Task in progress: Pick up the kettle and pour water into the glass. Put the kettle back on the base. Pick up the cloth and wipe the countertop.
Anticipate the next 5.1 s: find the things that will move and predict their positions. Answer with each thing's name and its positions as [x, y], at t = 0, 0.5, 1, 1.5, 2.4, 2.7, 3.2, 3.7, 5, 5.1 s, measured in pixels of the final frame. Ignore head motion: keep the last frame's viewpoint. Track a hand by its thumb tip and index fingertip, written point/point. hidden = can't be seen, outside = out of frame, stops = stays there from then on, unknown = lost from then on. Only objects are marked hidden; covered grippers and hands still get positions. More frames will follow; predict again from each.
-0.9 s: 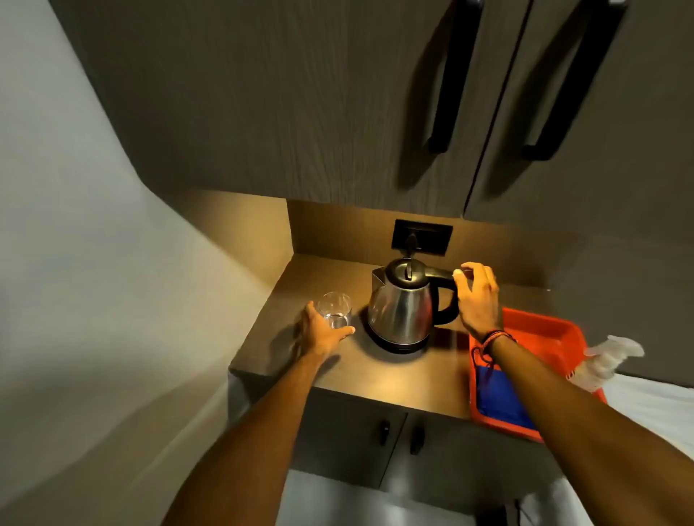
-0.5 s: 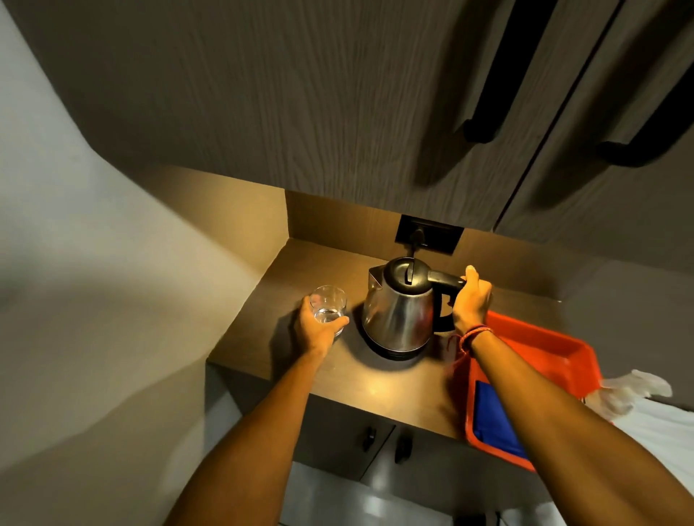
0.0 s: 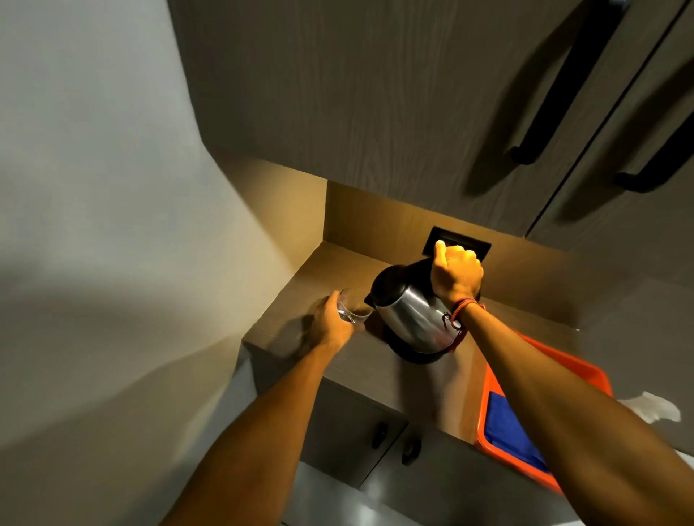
folded blue cloth: [514, 433] [514, 433] [514, 433] [514, 433] [514, 433] [514, 433] [514, 433] [507, 425] [357, 356] [358, 358]
left hand: [358, 322]/[343, 295] [358, 332]/[345, 303] [361, 338]/[348, 304] [366, 341]/[350, 307] [379, 324]/[357, 296] [380, 325]/[356, 297] [387, 325]/[359, 289] [481, 412]/[481, 391] [367, 326]/[340, 297] [380, 326]/[350, 290]
right hand: [443, 240]/[441, 263] [395, 240]/[409, 272] [391, 240]/[410, 271] [386, 242]/[407, 272] [468, 244]/[460, 269] [483, 278]/[478, 298] [502, 305]/[484, 314] [520, 420]/[528, 413] [340, 371]/[353, 343] [339, 372]/[351, 344]

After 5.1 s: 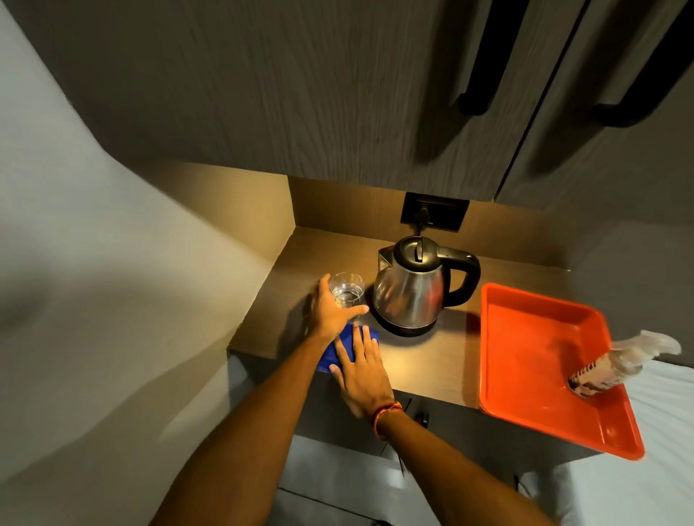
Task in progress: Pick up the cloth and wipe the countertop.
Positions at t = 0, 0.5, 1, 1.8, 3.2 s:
clear drinking glass: [347, 292] [295, 282] [261, 296] [311, 295] [350, 304]
folded blue cloth: [348, 347] [343, 322] [320, 311] [353, 336] [516, 369]
left hand: [366, 309]/[329, 277] [317, 289]/[285, 270] [284, 302]/[252, 282] [329, 306]/[302, 279] [498, 351]/[484, 335]
right hand: [332, 364]/[339, 333] [334, 337]/[342, 307] [308, 329]/[310, 300] [342, 357]/[346, 325] [529, 362]/[527, 367]

